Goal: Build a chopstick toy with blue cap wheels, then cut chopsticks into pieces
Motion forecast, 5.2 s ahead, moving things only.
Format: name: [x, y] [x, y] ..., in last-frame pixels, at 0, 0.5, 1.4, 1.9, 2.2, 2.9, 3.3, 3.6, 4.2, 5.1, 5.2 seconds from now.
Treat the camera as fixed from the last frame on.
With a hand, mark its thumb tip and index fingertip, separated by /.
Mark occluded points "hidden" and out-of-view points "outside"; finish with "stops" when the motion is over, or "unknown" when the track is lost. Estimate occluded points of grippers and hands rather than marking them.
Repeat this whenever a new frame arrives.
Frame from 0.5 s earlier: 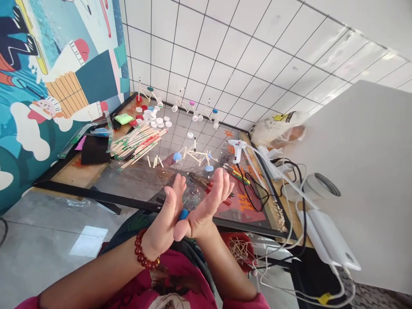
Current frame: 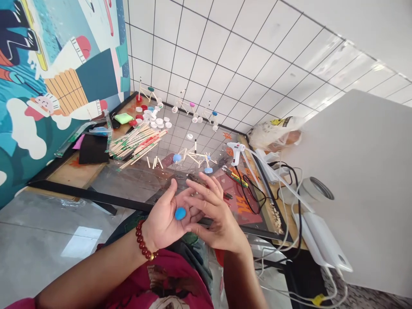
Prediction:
blue clay piece: [180, 213] [191, 200] [185, 205] [181, 207] [179, 207] [187, 205] [183, 206] [185, 204] [186, 205] [190, 210] [191, 211]
left hand: [179, 179]/[203, 180] [183, 191]/[192, 191] [166, 181]/[184, 172] [166, 177]/[186, 173] [172, 176]/[196, 177] [194, 211]/[194, 206] [191, 210]/[193, 210] [190, 207]/[191, 206] [190, 207]/[189, 207] [185, 214]/[189, 206] [185, 214]/[190, 208]
right hand: [186, 226]/[183, 199] [193, 202]/[193, 196] [197, 183]/[206, 159] [192, 184]/[203, 160] [186, 213]/[186, 191] [190, 206]/[185, 201] [185, 209]/[182, 204] [182, 221]/[183, 198] [210, 199]/[214, 200] [188, 216]/[187, 204] [187, 216]/[187, 206]

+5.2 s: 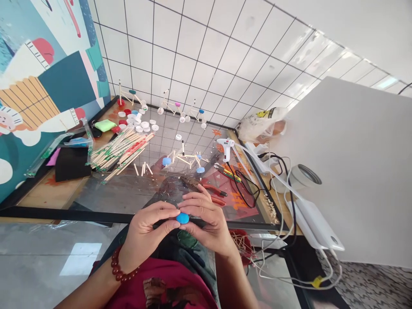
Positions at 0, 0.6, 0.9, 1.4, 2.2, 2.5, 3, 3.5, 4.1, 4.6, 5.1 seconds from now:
left hand: [177, 222]/[181, 215] [180, 222]/[175, 220] [176, 220]/[176, 213] [176, 221]/[178, 212] [185, 219]/[187, 217] [184, 219]/[184, 216] [185, 217]/[184, 216] [176, 221]/[179, 207] [174, 220]/[177, 211] [173, 219]/[178, 212] [172, 217]/[177, 217]
right hand: [179, 225]/[178, 214] [179, 227]/[175, 214] [178, 224]/[178, 210] [179, 225]/[179, 212] [179, 219]/[174, 216] [184, 224]/[180, 213] [208, 210]/[199, 216] [184, 221]/[180, 210] [179, 221]/[175, 211] [179, 219]/[174, 210] [176, 218]/[173, 210]

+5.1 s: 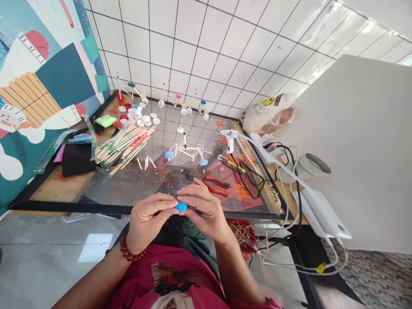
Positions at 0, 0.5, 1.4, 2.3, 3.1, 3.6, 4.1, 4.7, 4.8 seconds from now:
blue clay piece: [181, 207] [179, 203] [179, 202] [179, 200] [173, 195] [178, 176] [206, 156] stops
left hand: [177, 209]/[181, 208] [180, 207]/[181, 201] [177, 209]/[176, 196] [175, 204]/[178, 196] [175, 198]/[177, 195] [181, 180]/[183, 179] [202, 162]/[201, 158] [207, 155]/[206, 158] [207, 157]/[207, 160]
right hand: [180, 209]/[176, 202] [181, 204]/[176, 200] [177, 207]/[177, 198] [178, 204]/[176, 195] [179, 196]/[171, 189] [183, 179]/[177, 168] [208, 159]/[207, 149] [207, 158]/[204, 151] [207, 161]/[204, 152]

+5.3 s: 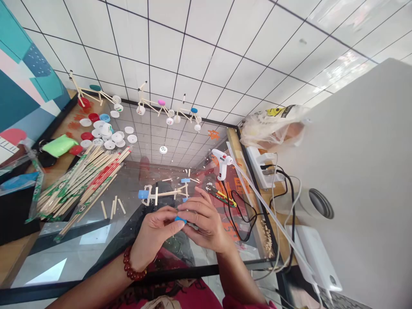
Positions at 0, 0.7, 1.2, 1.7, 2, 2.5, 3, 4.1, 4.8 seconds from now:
blue clay piece: [180, 220] [184, 217] [184, 217] [184, 218] [184, 219] [184, 221] [183, 222] [189, 209] [186, 185]
left hand: [184, 222]/[186, 220] [187, 219]/[184, 217] [185, 226]/[182, 207] [179, 223]/[180, 215] [182, 221]/[182, 217] [183, 229]/[181, 213] [183, 230]/[184, 214] [179, 218]/[179, 212] [156, 208]/[146, 177]
right hand: [183, 222]/[178, 217] [187, 220]/[182, 214] [185, 220]/[184, 213] [185, 222]/[183, 216] [184, 223]/[183, 216] [183, 228]/[184, 217] [183, 225]/[183, 217] [190, 214]/[190, 205] [186, 192]/[186, 183]

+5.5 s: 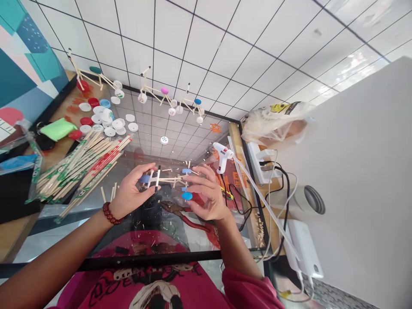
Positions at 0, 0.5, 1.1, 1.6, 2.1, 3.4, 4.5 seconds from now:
blue clay piece: [187, 196] [185, 196] [181, 177] stops
left hand: [158, 184]/[155, 165] [156, 185]/[156, 165] [160, 185]/[158, 162] [160, 217]/[161, 206] [180, 191]/[178, 182] [179, 190]/[180, 182] [179, 191]/[181, 184]
right hand: [190, 200]/[186, 195] [187, 201]/[183, 196] [182, 182]/[181, 175] [181, 184]/[182, 172] [182, 182]/[179, 177] stops

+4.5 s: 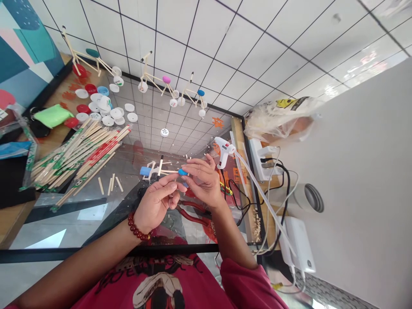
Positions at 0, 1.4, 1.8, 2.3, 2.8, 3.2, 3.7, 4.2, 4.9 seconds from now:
blue clay piece: [183, 173] [181, 172] [182, 173] [184, 173] [184, 172] [165, 152] [182, 107] [174, 123] [165, 113]
chopstick tricycle with blue cap wheels: [167, 172] [167, 172] [167, 172] [167, 172] [169, 171] [151, 155] [167, 117] [160, 131] [154, 126]
left hand: [179, 184]/[181, 177] [179, 185]/[180, 176] [178, 185]/[179, 176] [131, 194]/[133, 177] [158, 174]/[162, 169] [139, 139]/[136, 129] [163, 94]/[154, 92] [155, 109]/[149, 104] [140, 100]/[135, 94]
right hand: [183, 176]/[180, 172] [186, 183]/[181, 171] [186, 182]/[185, 167] [189, 185]/[198, 157] [212, 171]/[205, 161] [218, 173]/[210, 166] [201, 174]/[203, 162] [202, 159]/[195, 162] [165, 172]/[177, 139]

